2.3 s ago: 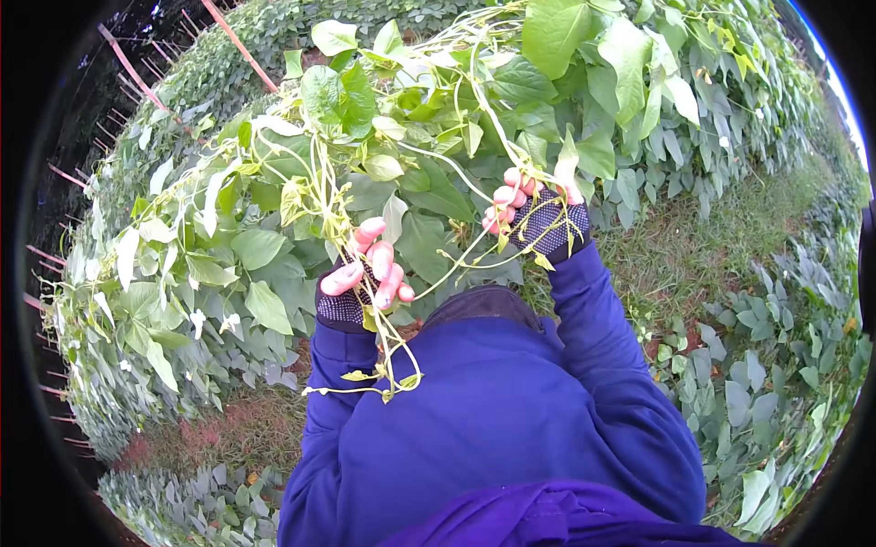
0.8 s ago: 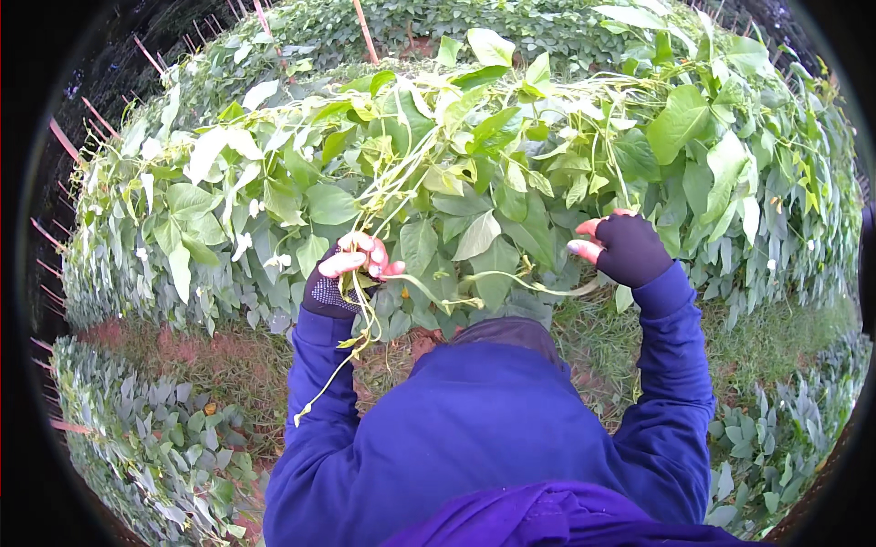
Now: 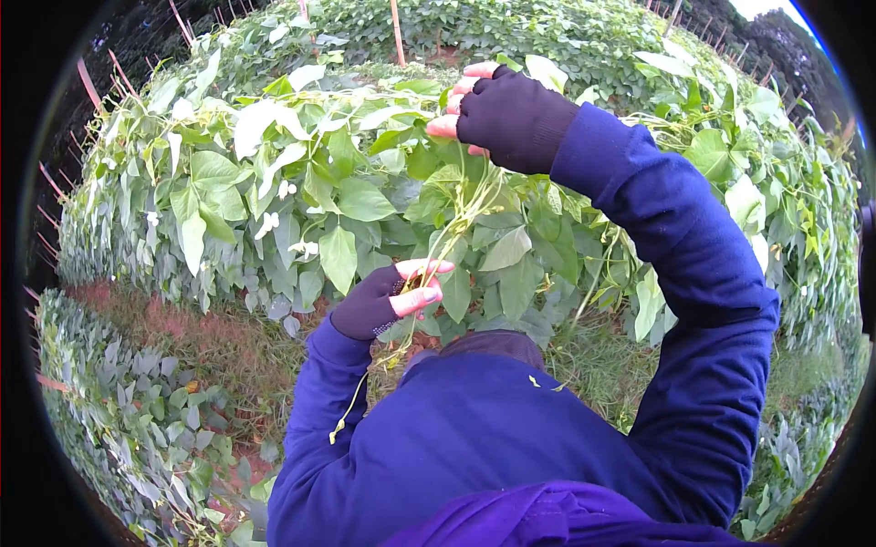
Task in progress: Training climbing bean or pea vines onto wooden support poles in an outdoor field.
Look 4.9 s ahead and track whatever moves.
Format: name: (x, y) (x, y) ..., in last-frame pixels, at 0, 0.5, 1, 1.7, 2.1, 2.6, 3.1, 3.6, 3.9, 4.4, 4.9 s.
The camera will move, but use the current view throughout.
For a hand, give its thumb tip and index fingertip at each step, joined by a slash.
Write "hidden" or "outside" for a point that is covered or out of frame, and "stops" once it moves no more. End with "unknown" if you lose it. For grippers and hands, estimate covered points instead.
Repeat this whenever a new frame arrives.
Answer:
bunch of leafy bean vine shoots: (458, 226) (453, 194) (363, 145) (374, 48) (382, 60) (370, 76) (363, 61) outside outside (427, 25) (401, 23)
single thin bean vine shoot: hidden (559, 60) (528, 143) (448, 32) (475, 16) (539, 18) (548, 6) outside outside outside outside
left hand: (434, 294)/(447, 268) (408, 268)/(424, 263) (317, 176)/(330, 184) (291, 38)/(300, 49) (296, 75)/(302, 80) (293, 86)/(312, 82) (293, 74)/(307, 74) outside outside outside outside
right hand: (472, 134)/(439, 123) outside (548, 143)/(520, 127) (445, 6)/(466, 27) outside outside outside outside outside outside outside

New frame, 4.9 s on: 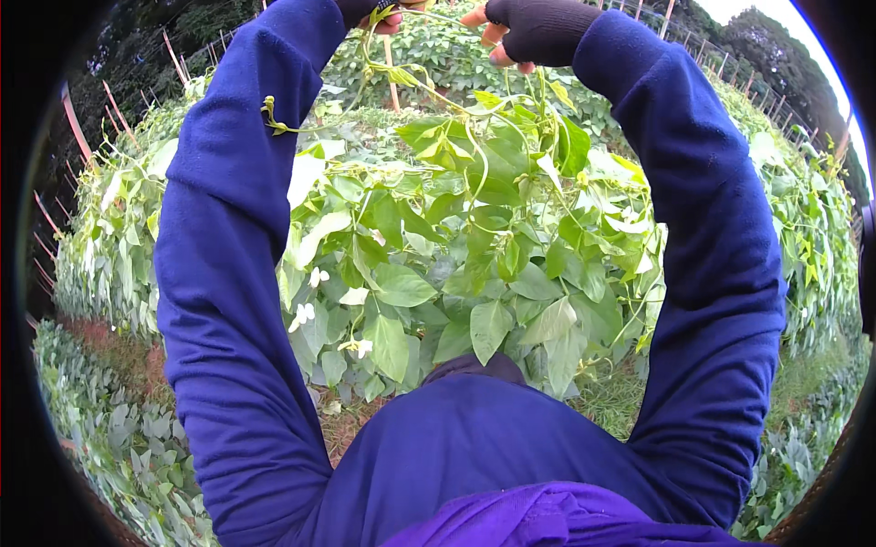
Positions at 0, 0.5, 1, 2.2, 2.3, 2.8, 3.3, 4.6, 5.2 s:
bunch of leafy bean vine shoots: (445, 103) (469, 120) (459, 153) (456, 135) (431, 104) (511, 59) (492, 32) (522, 65) (520, 66)
left hand: outside outside outside (388, 156)/(421, 76) (362, 100)/(405, 58) outside outside (413, 64)/(410, 33) (370, 53)/(382, 31)
right hand: (497, 41)/(493, 35) (547, 119)/(456, 91) (509, 139)/(470, 131) (465, 96)/(455, 72) (444, 131)/(433, 79) outside outside (471, 11)/(482, 9) (468, 4)/(472, 2)

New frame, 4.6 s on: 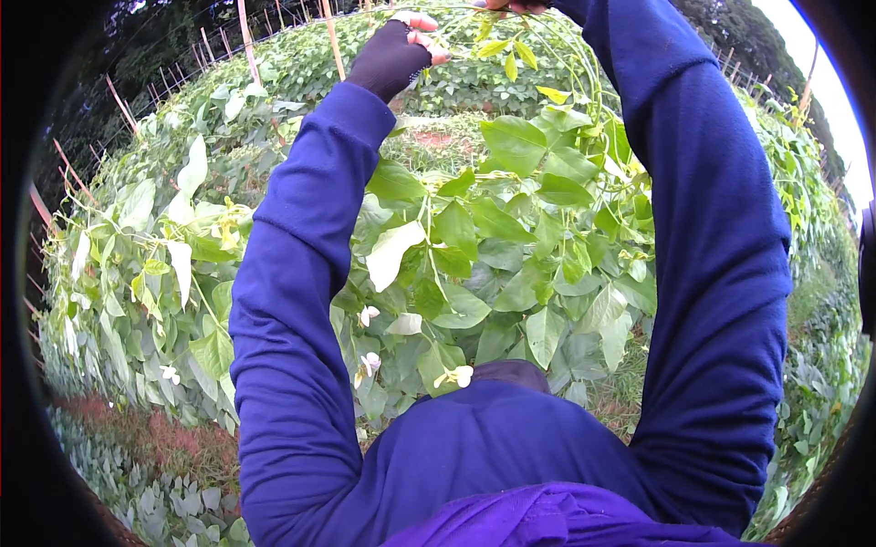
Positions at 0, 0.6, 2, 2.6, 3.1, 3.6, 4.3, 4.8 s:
bunch of leafy bean vine shoots: (554, 62) (569, 65) (505, 55) (500, 51) (513, 51) (523, 54) (539, 42) (508, 59)
left hand: (446, 60)/(434, 26) (422, 45)/(423, 21) outside (289, 11)/(282, 3) (326, 8)/(319, 3) (298, 13)/outside (293, 5)/outside (276, 21)/(288, 13)
right hand: (495, 5)/(503, 3) outside (629, 448)/(624, 446) (613, 390)/(611, 389) (579, 450)/(575, 456) (575, 418)/(574, 423) (574, 422)/(577, 420) (588, 463)/(587, 464)

